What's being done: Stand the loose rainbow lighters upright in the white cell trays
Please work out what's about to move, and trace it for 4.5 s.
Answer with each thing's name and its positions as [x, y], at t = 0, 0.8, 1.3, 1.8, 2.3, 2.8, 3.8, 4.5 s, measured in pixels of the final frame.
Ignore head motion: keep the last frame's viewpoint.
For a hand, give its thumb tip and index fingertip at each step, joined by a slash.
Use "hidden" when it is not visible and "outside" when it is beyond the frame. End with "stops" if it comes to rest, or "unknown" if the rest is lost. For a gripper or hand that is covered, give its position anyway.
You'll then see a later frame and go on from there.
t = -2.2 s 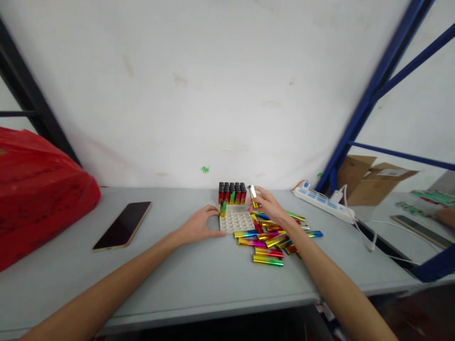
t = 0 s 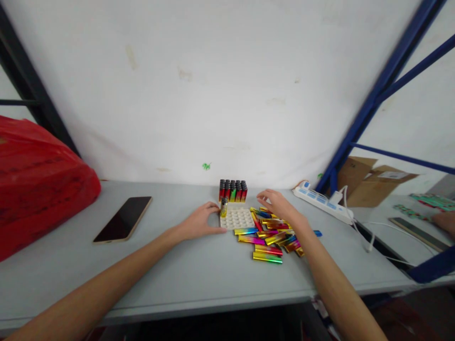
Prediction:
white cell tray: [237, 219] [237, 218] [237, 219] [236, 218] [231, 224] [228, 224] [238, 218] [238, 218]
magenta and gold lighter: hidden [258, 196] [253, 198] [247, 200] [231, 210] [226, 213] stops
blue and gold lighter: [268, 215] [268, 215] [268, 215] [268, 215] [268, 215] [268, 215] [256, 190] [251, 196]
right hand: [257, 201]/[256, 202] [252, 192]/[253, 196] unknown

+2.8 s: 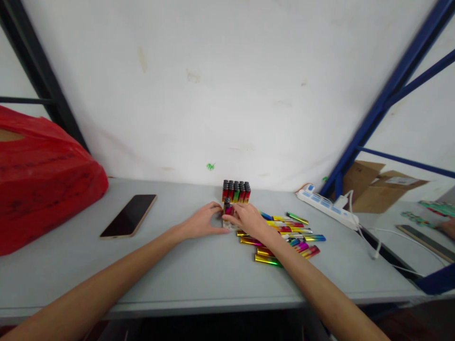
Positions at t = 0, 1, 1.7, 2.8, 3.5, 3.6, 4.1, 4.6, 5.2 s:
white cell tray: [230, 224] [241, 218] [240, 219] [240, 219] [238, 223] [237, 223] [241, 219] stops
blue and gold lighter: [271, 218] [260, 192] [255, 198] [252, 205] [236, 214] [234, 212] [227, 215] stops
silver and gold lighter: [282, 219] [282, 219] [282, 219] [282, 219] [282, 219] [282, 219] [279, 214] [276, 209] [261, 200]
right hand: [223, 215]/[231, 216] [259, 192]/[259, 192] [256, 188]/[250, 192] [242, 199]/[250, 211] [233, 206]/[241, 216] [230, 208]/[236, 217] [245, 207]/[246, 212] [272, 212]/[271, 211] [258, 190]/[256, 201]

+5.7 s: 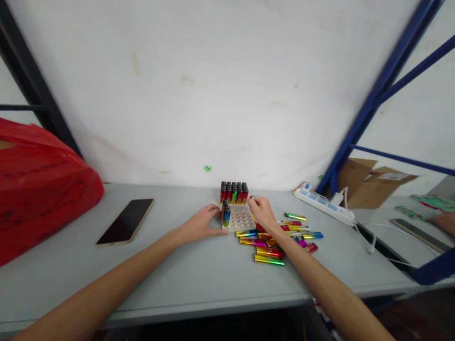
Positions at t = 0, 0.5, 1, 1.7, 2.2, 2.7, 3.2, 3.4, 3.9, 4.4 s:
silver and gold lighter: [252, 200] [239, 216] [225, 221] stops
blue and gold lighter: [247, 233] [247, 233] [247, 233] [245, 233] [247, 210] [252, 201] [250, 203] [250, 203] [249, 205] [239, 201]
left hand: [229, 234]/[227, 216] [229, 234]/[227, 216] [228, 234]/[228, 218] [228, 232]/[223, 215] [222, 228]/[219, 211] [226, 233]/[227, 216] stops
right hand: [245, 196]/[254, 210] [234, 209]/[244, 218] [220, 224]/[229, 224] [247, 237]/[244, 233] [247, 210]/[242, 212] [248, 195]/[248, 205] [247, 189]/[251, 208] [246, 192]/[252, 208] [245, 192]/[249, 210] [236, 201]/[237, 203]

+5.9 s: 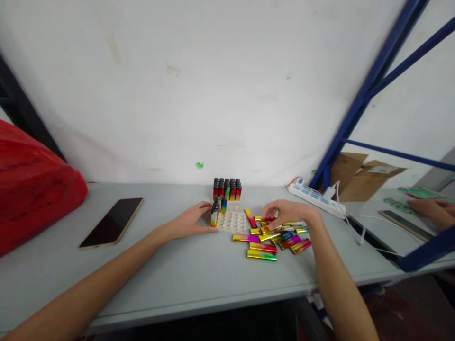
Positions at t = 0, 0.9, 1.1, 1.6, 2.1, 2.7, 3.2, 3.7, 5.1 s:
silver and gold lighter: [271, 217] [255, 195] [249, 200] [243, 199] [236, 207] [224, 209] stops
red and gold lighter: [250, 219] [250, 219] [250, 219] [250, 219] [250, 219] [250, 219] [250, 219] [247, 204] [238, 197]
right hand: [268, 229]/[264, 221] [251, 192]/[252, 193] [246, 189]/[248, 198] [234, 193]/[244, 207] [229, 199]/[235, 209] [222, 210]/[228, 212] [255, 205]/[258, 208] [247, 204]/[244, 201] [232, 194]/[238, 205]

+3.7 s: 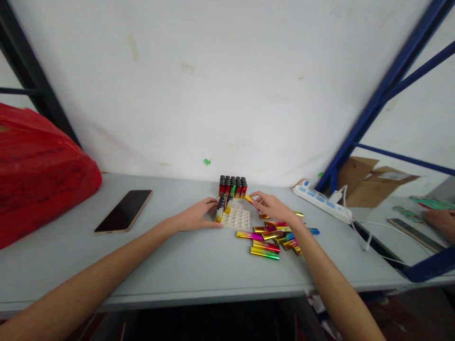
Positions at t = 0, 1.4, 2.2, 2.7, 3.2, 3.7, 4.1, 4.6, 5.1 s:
red and gold lighter: [253, 202] [245, 195] [237, 208] [231, 208] stops
green and gold lighter: [296, 214] [296, 214] [296, 214] [296, 214] [296, 214] [296, 214] [296, 214] [293, 212] [276, 188]
right hand: [252, 202]/[249, 199] [238, 191]/[243, 203] [232, 201]/[241, 211] [227, 208]/[233, 212] [226, 209]/[231, 211] [236, 205]/[237, 209] [282, 189]/[276, 188] [290, 210]/[285, 205] [271, 189]/[271, 187]

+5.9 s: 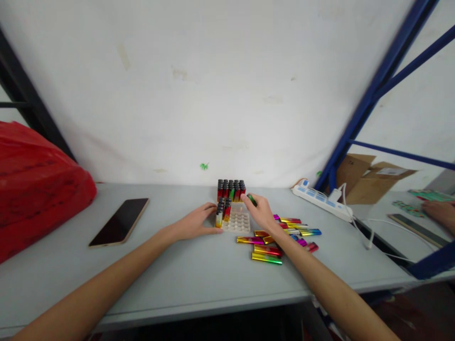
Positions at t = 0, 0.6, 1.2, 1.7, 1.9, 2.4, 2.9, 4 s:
green and gold lighter: [252, 200] [240, 206] [229, 217] stops
magenta and gold lighter: [275, 218] [275, 218] [275, 218] [275, 218] [275, 218] [268, 213] [259, 198] [248, 200]
right hand: [241, 195]/[250, 209] [235, 206]/[239, 213] [227, 217]/[232, 218] [232, 217]/[242, 222] [257, 215]/[259, 216] [267, 217]/[266, 216] [256, 193]/[256, 200] [241, 196]/[245, 209]

